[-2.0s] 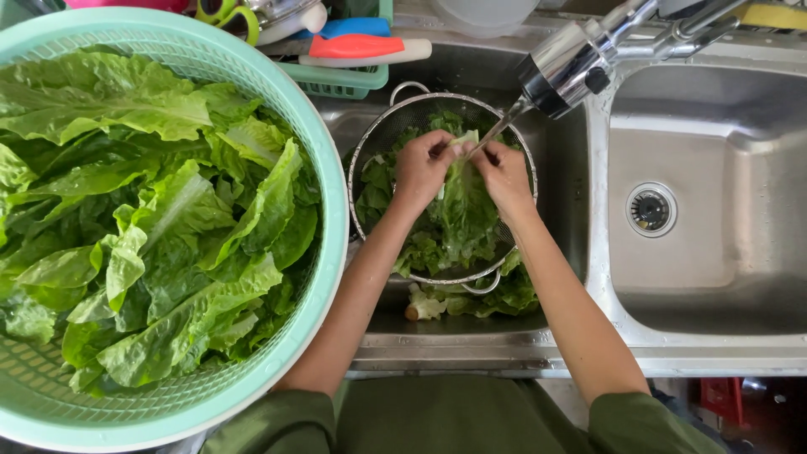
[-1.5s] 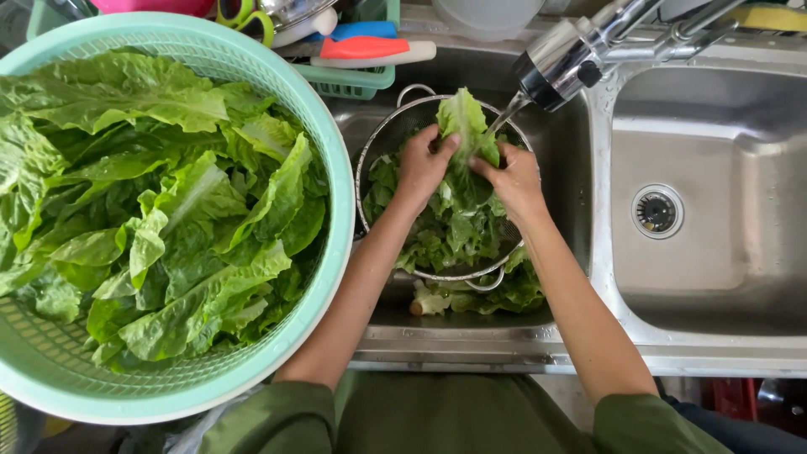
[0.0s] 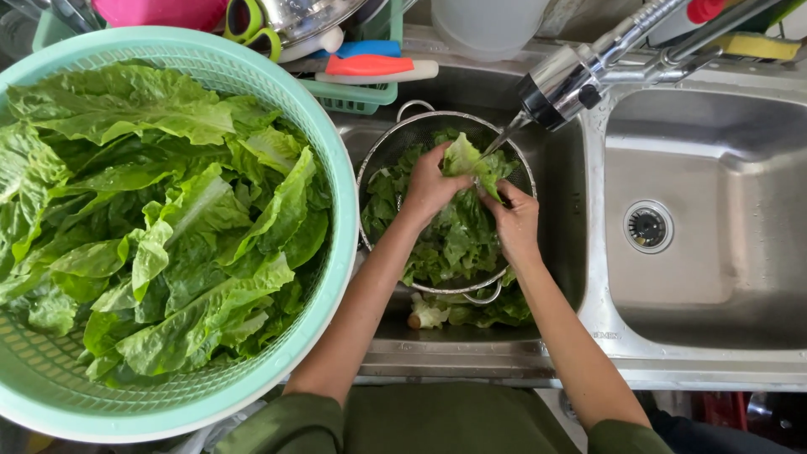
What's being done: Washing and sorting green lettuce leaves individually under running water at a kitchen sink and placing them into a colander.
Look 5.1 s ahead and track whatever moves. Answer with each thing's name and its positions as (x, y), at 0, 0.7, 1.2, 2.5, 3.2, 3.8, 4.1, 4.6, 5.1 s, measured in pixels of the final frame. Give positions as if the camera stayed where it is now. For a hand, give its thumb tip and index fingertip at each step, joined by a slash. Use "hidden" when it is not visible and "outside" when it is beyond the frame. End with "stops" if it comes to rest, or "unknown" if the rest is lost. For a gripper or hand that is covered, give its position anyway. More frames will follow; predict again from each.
large romaine lettuce leaf: (472, 164) (456, 199) (475, 178) (190, 98) (71, 216) stops
curled lettuce leaf with pale rib: (187, 214) (187, 214) (187, 214) (187, 214) (154, 221) (177, 202) stops
left hand: (475, 182)/(466, 147) (464, 187)/(458, 182) (465, 169)/(466, 149) (414, 231)/(410, 228) (424, 248)/(424, 237) (425, 220)/(425, 218) (450, 208)/(420, 169) (428, 194)/(434, 184) (437, 258)/(430, 224)
right hand: (481, 194)/(482, 189) (468, 158)/(467, 159) (499, 144)/(496, 122) (235, 72)/(233, 55) (143, 197)/(124, 187) (461, 190)/(457, 180) (466, 198)/(466, 183) (460, 247)/(453, 216) (502, 182)/(504, 163)

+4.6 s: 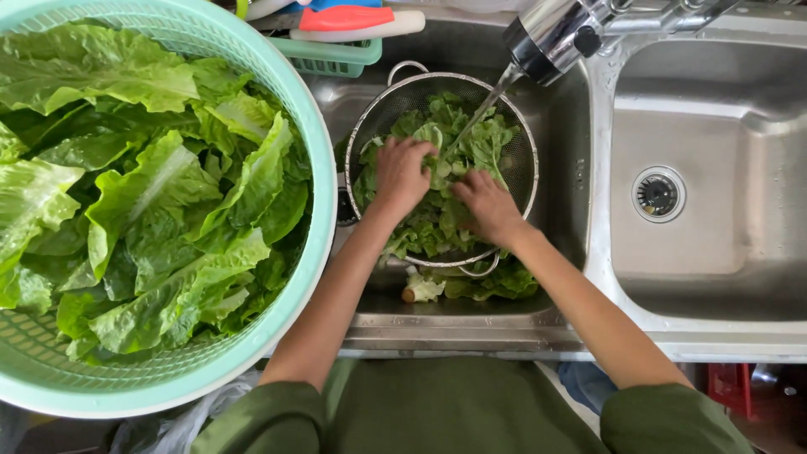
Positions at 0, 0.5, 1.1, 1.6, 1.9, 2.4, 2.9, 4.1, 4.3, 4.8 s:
bunch of green lettuce scraps: hidden hidden hidden hidden (486, 164) (488, 159) (488, 181) (490, 262) (485, 259) (496, 265)
left hand: (427, 168)/(434, 157) (439, 236)/(432, 200) (440, 176)/(440, 174) (435, 198)/(433, 185) (411, 246)/(418, 225) (418, 194)/(415, 181) (438, 200)/(455, 174) (431, 283)/(445, 269) (434, 285)/(434, 282) (440, 286)/(436, 279)
right hand: (462, 225)/(455, 192) (507, 155)/(510, 133) (451, 203)/(457, 175) (461, 193)/(460, 185) (482, 184)/(504, 138) (516, 163)/(510, 146) (488, 181)/(493, 161) (495, 284)/(485, 256) (484, 291)/(488, 275) (485, 202)/(482, 194)

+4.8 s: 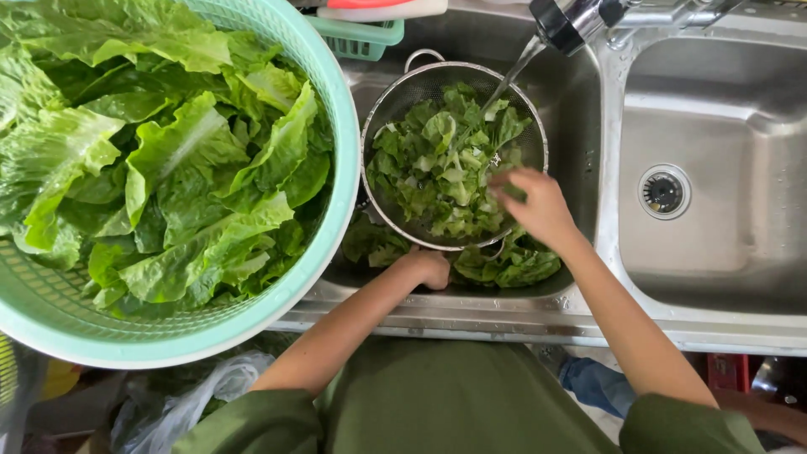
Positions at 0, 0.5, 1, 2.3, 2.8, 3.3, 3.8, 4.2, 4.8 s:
pale lettuce heart: hidden hidden (458, 158) (462, 131) (473, 153) (459, 150) (478, 138) (483, 132) (478, 120)
left hand: (445, 280)/(440, 273) (422, 291)/(429, 270) (436, 181)/(435, 168) (442, 134)/(436, 150) (422, 145)/(418, 138) (454, 135)/(450, 127) (477, 115)/(476, 113) (479, 122)/(484, 122) (487, 124)/(480, 121)
right hand: (495, 195)/(492, 188) (455, 143)/(441, 138) (481, 124)/(474, 113) (478, 144)/(488, 115) (460, 146)/(461, 143) (466, 121)/(467, 106) (490, 126)/(493, 119) (499, 100)/(500, 100) (498, 103)/(502, 98)

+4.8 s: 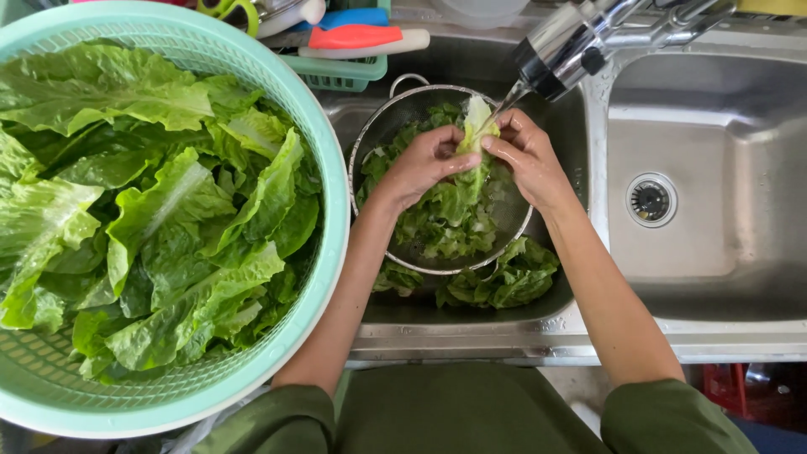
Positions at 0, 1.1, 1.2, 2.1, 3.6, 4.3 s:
left hand: (478, 160)/(471, 156) (460, 138)/(459, 131) (461, 142)/(455, 132) (479, 140)/(480, 141) (482, 137)/(490, 124) (461, 169)/(475, 159)
right hand: (488, 141)/(492, 135) (480, 165)/(481, 147) (481, 165)/(480, 149) (470, 154)/(461, 159) (485, 168)/(487, 158) (501, 146)/(513, 137)

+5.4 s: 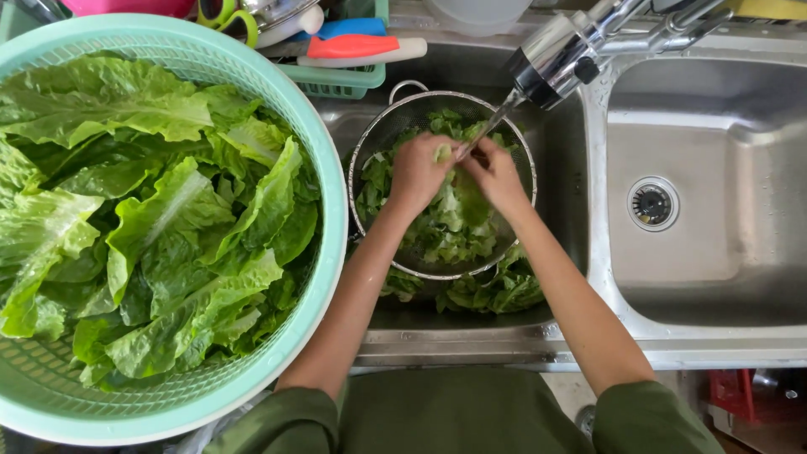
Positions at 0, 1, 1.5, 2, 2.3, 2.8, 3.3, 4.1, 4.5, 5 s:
pale lettuce heart: (454, 161) (465, 135) (456, 134) (459, 135) (453, 151) (393, 156) (436, 294) hidden hidden hidden
small pale lettuce piece: hidden hidden hidden hidden hidden hidden hidden hidden (480, 175) (491, 146)
left hand: (456, 163)/(458, 155) (467, 141)/(465, 140) (459, 126)/(449, 125) (463, 130)/(460, 132) (464, 153)/(462, 142) (407, 156)/(406, 160) (462, 291)/(432, 266) outside (463, 211)/(448, 164) (485, 153)/(491, 143)
right hand: (461, 159)/(458, 156) (489, 142)/(466, 151) (473, 149)/(467, 147) (489, 134)/(488, 129) (463, 143)/(469, 135) (449, 169)/(457, 139) (513, 173)/(500, 161) (440, 137)/(429, 127) (471, 144)/(463, 131) (506, 157)/(506, 142)

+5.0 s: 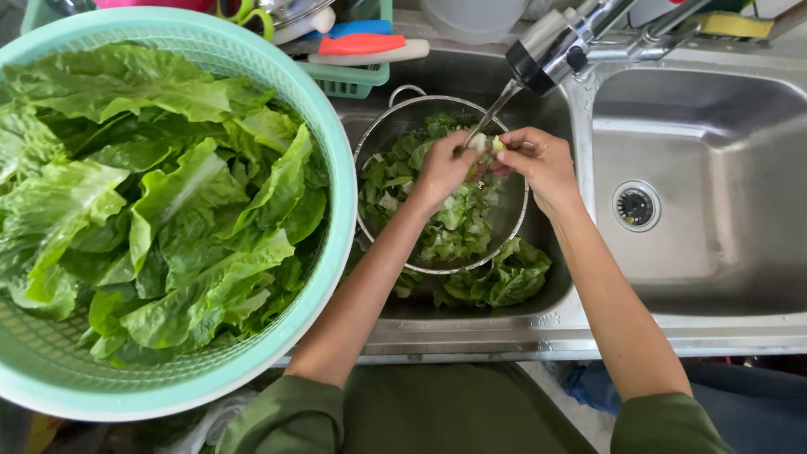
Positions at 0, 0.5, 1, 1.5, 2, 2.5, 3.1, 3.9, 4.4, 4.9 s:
small pale lettuce piece: (484, 146) (461, 152) (472, 155) (465, 154) (449, 149) (455, 153) (470, 143) (451, 153) (442, 151) (397, 139)
left hand: (478, 153)/(484, 144) (457, 152)/(460, 150) (463, 159)/(467, 163) (472, 155)/(472, 146) (445, 158)/(443, 154) (438, 135)/(442, 124) (472, 149)/(478, 148) (450, 151)/(454, 132) (461, 150)/(461, 141) (420, 134)/(411, 128)
right hand: (498, 156)/(499, 142) (468, 159)/(466, 146) (483, 146)/(477, 143) (435, 188)/(434, 181) (468, 165)/(471, 137) (469, 150)/(472, 138) (483, 130)/(481, 128) (468, 152)/(465, 143) (459, 145)/(463, 139) (424, 173)/(420, 157)

